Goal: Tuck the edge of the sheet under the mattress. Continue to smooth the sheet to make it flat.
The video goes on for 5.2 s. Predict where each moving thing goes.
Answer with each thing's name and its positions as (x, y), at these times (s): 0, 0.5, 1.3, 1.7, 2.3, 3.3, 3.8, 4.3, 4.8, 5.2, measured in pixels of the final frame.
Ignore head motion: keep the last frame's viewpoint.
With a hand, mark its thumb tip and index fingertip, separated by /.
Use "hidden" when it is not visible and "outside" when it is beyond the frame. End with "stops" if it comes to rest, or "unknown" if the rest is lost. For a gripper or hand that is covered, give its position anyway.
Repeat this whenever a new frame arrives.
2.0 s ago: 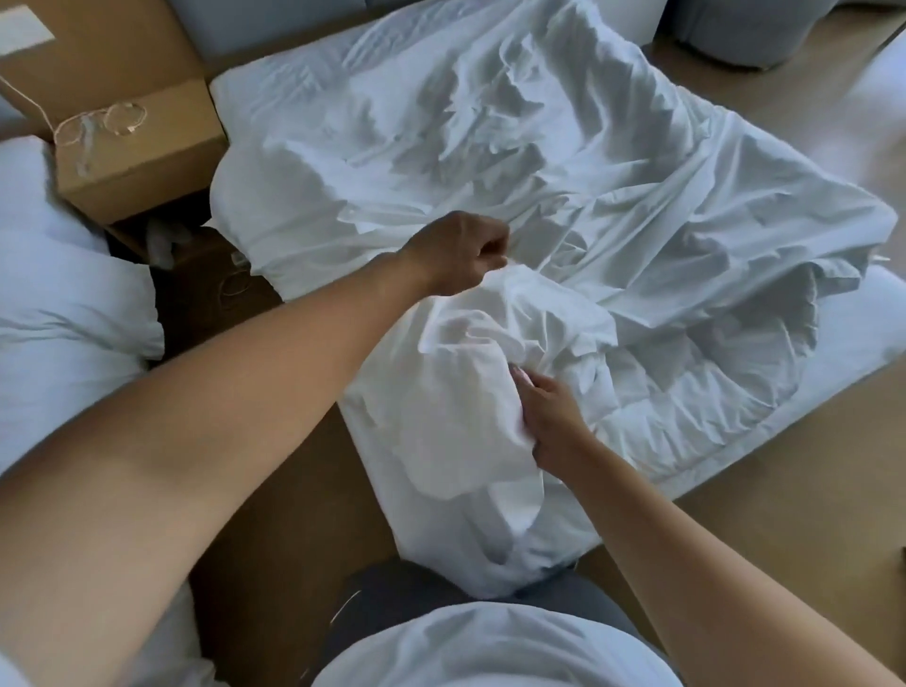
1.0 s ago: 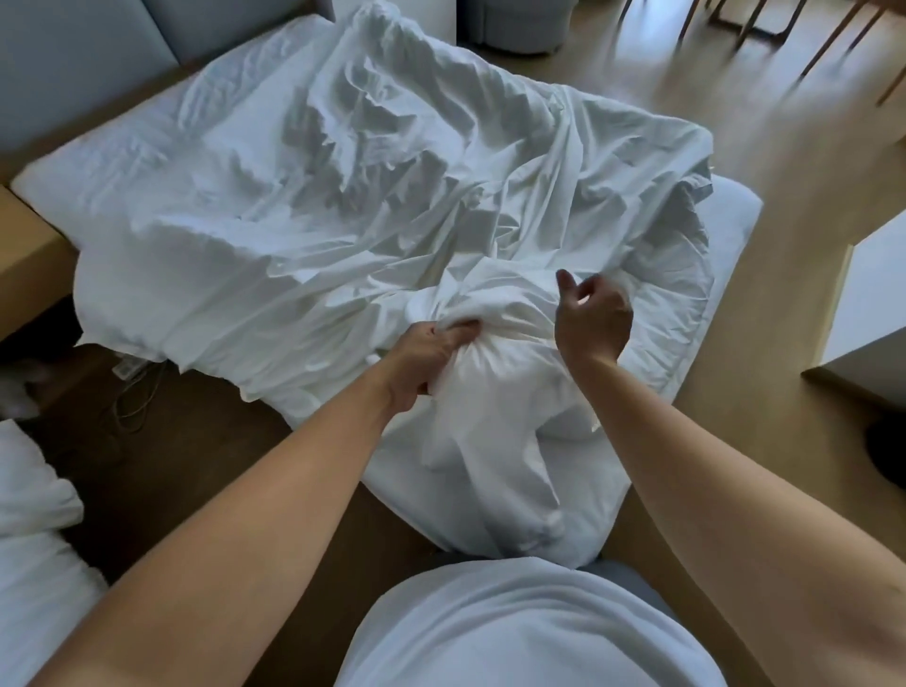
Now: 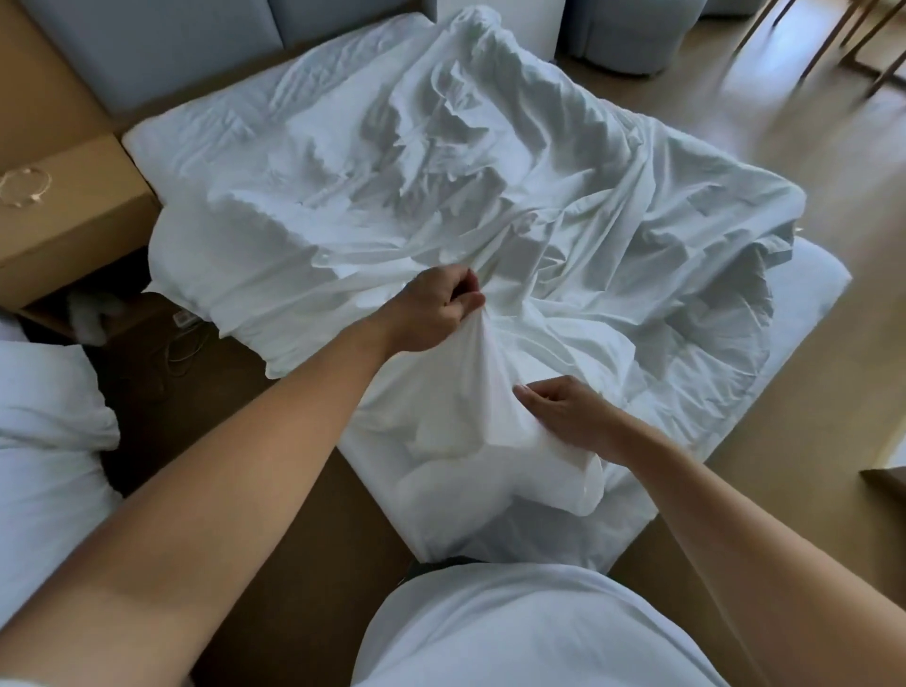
white duvet in its cover: (495, 255) (478, 253) (550, 247) (559, 255) (558, 234) (602, 196) (591, 204) (591, 209) (554, 235) (515, 279)
left hand: (479, 298)/(471, 306) (467, 351)/(478, 372) (491, 466)/(490, 471) (458, 377)/(451, 376) (499, 392)/(492, 392) (508, 327)/(488, 311) (473, 356)/(447, 362) (527, 363)/(520, 374) (430, 451)/(416, 461) (493, 478)/(484, 478)
right hand: (513, 383)/(543, 419) (501, 325)/(513, 366) (498, 342)/(504, 370) (519, 348)/(539, 369) (538, 299)/(551, 322) (528, 348)/(534, 348) (479, 362)/(496, 371) (484, 374)/(501, 389) (492, 420)/(510, 418) (509, 485)/(508, 479)

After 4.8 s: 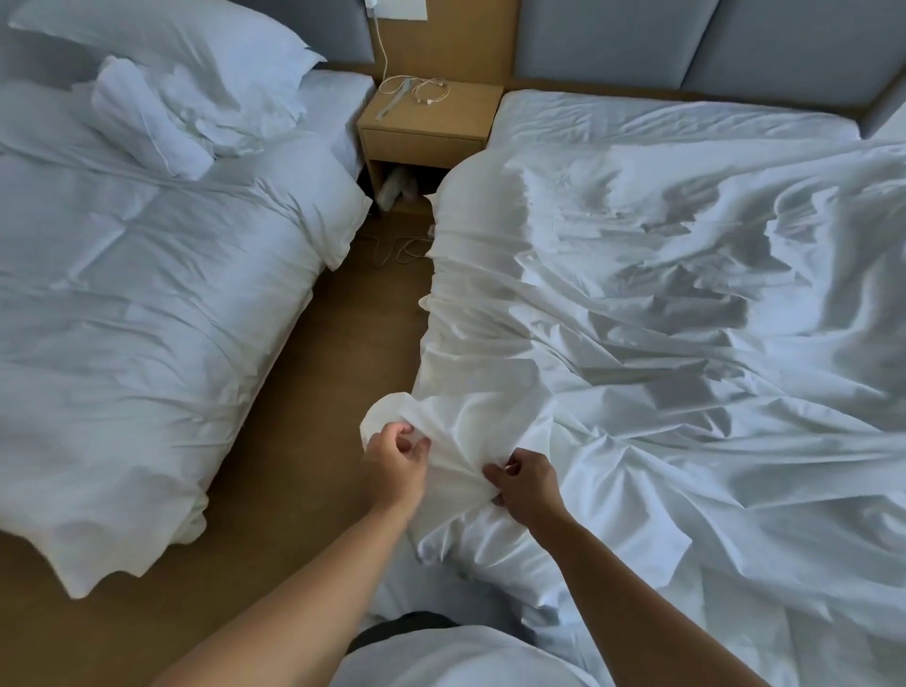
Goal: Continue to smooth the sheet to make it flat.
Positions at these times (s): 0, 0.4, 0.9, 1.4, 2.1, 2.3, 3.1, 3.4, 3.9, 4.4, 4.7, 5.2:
white duvet in its cover: (694, 390) (620, 391) (553, 390) (541, 410) (480, 447) (472, 445) (459, 453) (446, 450) (447, 446) (422, 443) (449, 430) (465, 441)
left hand: (426, 436)/(412, 433) (455, 510)/(451, 504) (416, 560)/(414, 555) (481, 616)/(478, 600) (387, 524)/(394, 535) (393, 526)/(379, 534) (422, 599)/(413, 583) (453, 613)/(445, 613) (373, 536)/(383, 540) (396, 532)/(402, 529) (399, 548)/(389, 542) (360, 557)/(375, 541)
right hand: (489, 470)/(504, 483) (447, 521)/(452, 517) (455, 494)/(457, 486) (506, 514)/(492, 508) (418, 517)/(431, 526) (410, 490)/(431, 505) (377, 513)/(398, 510) (378, 485)/(395, 488) (399, 496)/(412, 509) (416, 494)/(421, 484) (457, 496)/(466, 487) (396, 519)/(394, 518)

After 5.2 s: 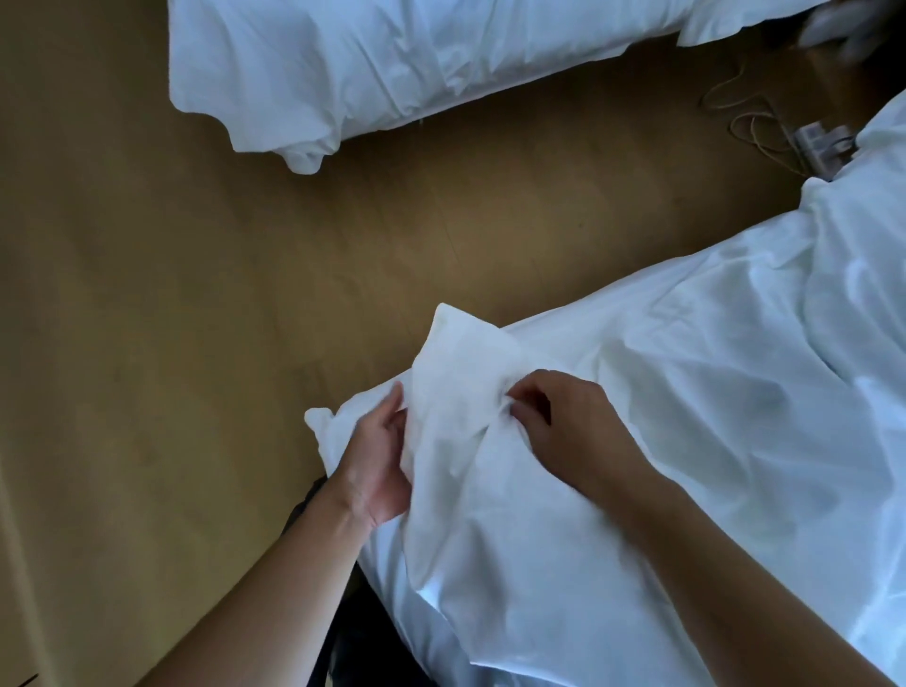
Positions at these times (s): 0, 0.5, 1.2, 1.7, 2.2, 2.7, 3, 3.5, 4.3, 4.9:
white duvet in its cover: (743, 446) (747, 471) (753, 473) (775, 465) (764, 468) (752, 455) (754, 455) (760, 451) (747, 446) (736, 473)
left hand: (433, 389)/(465, 392) (487, 417)/(494, 433) (509, 407)/(510, 404) (525, 433)/(536, 393) (496, 427)/(506, 409) (469, 403)/(480, 402) (527, 380)/(542, 362) (528, 361)/(528, 360) (443, 493)/(441, 508) (487, 379)/(484, 383)
right hand: (513, 400)/(510, 394) (553, 387)/(552, 402) (543, 414)/(539, 418) (545, 401)/(558, 411) (567, 369)/(564, 378) (550, 371)/(552, 378) (546, 377)/(550, 375) (534, 433)/(566, 455) (550, 313)/(573, 346) (518, 333)/(533, 360)

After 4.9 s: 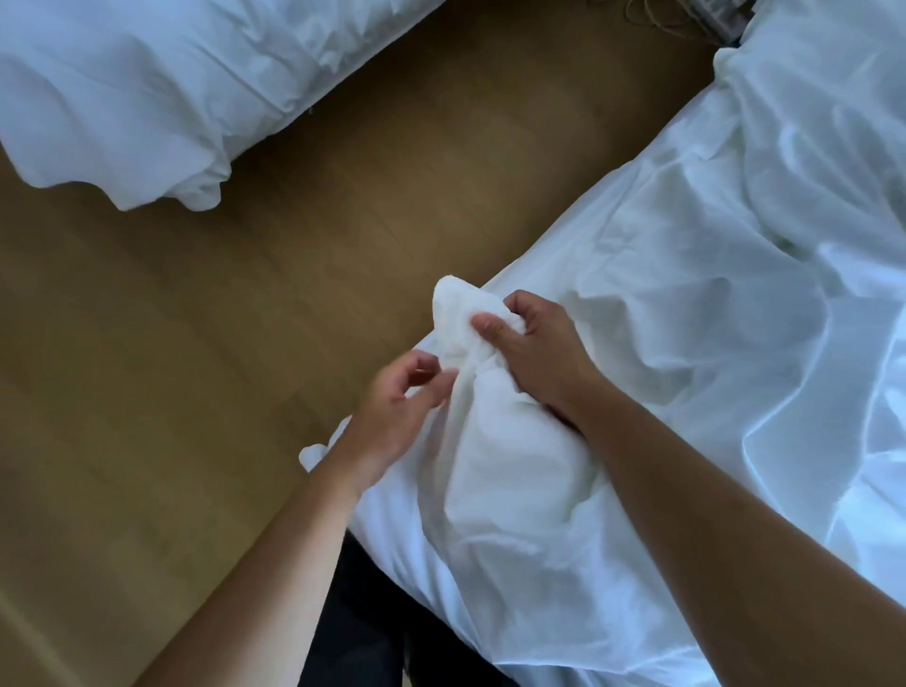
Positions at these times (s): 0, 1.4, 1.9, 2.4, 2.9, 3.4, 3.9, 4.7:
white duvet in its cover: (729, 390) outside hidden hidden hidden outside outside outside
right hand: (475, 316)/(499, 338) outside (656, 548)/(625, 491) outside/(627, 621) outside outside/(831, 559) (891, 560)/(833, 491) outside

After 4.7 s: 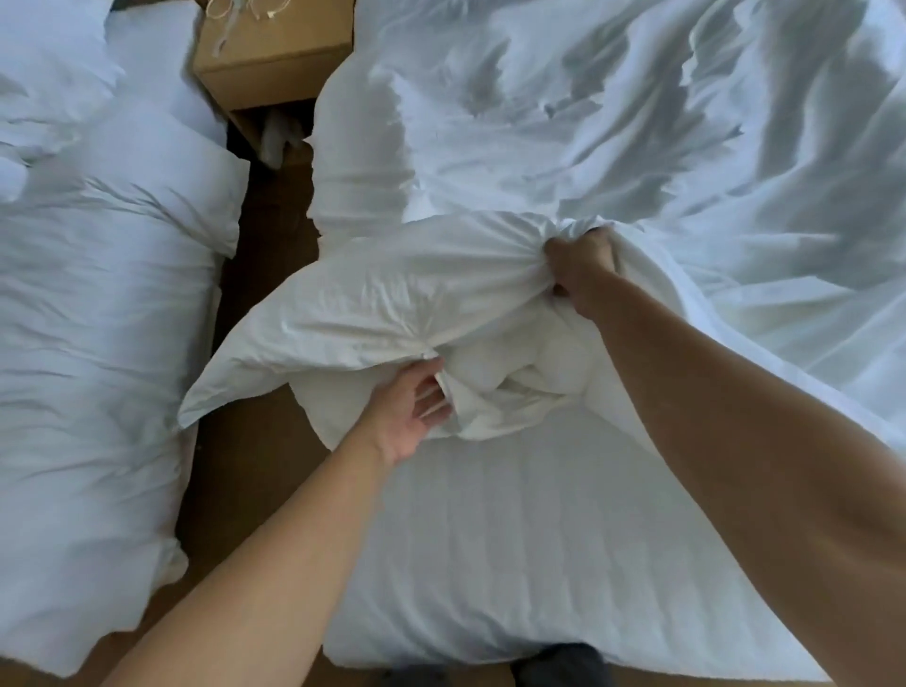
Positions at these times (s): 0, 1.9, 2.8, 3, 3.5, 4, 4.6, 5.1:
white duvet in its cover: (623, 198) (735, 308) outside (850, 401) outside outside (682, 263) (830, 255)
left hand: (444, 360)/(441, 364) (464, 360)/(478, 337) (326, 339)/(318, 319) (551, 463)/(617, 444) (724, 393)/(782, 411) (583, 287)/(605, 291) (517, 453)/(529, 456) (711, 367)/(723, 350)
right hand: (539, 251)/(555, 239) (566, 355)/(539, 348) (625, 411)/(602, 414) (640, 444)/(622, 397) outside/(736, 347) (818, 217)/(770, 214) (645, 438)/(617, 421) (738, 373)/(716, 373)

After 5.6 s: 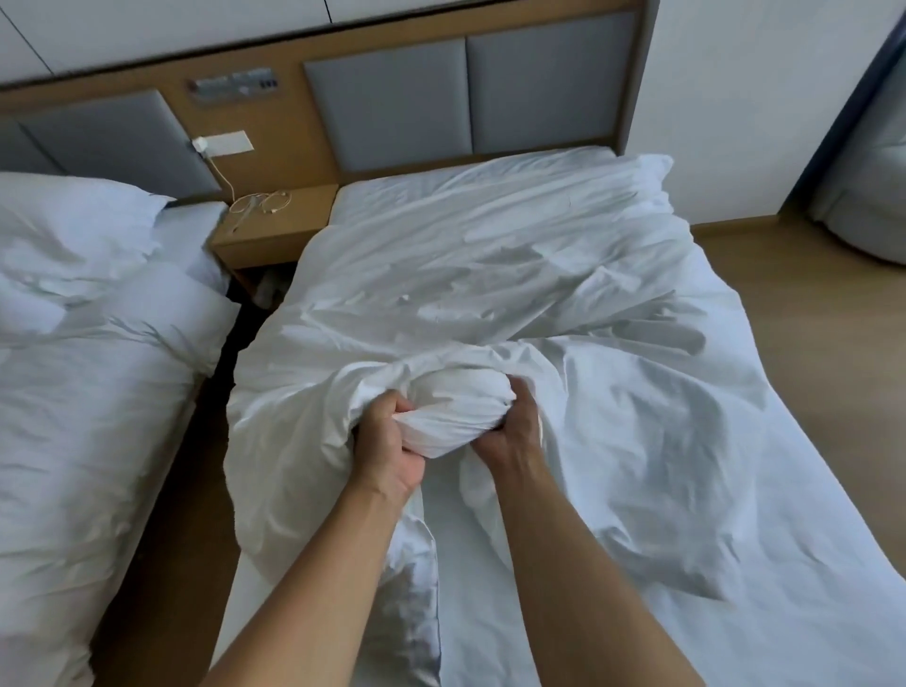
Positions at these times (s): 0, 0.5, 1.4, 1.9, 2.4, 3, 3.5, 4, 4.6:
white duvet in its cover: (495, 333) (492, 339) (573, 335) (563, 357) (555, 378) (781, 371) (820, 370) (723, 368) (746, 351)
left hand: (418, 402)/(419, 396) (471, 379)/(483, 367) (497, 424)/(492, 415) (424, 392)/(434, 389) (653, 482)/(562, 484) outside outside (766, 459)/(763, 465) outside
right hand: (497, 369)/(466, 361) (502, 392)/(514, 398) (686, 477)/(691, 488) outside (853, 494)/(880, 454) outside outside outside outside

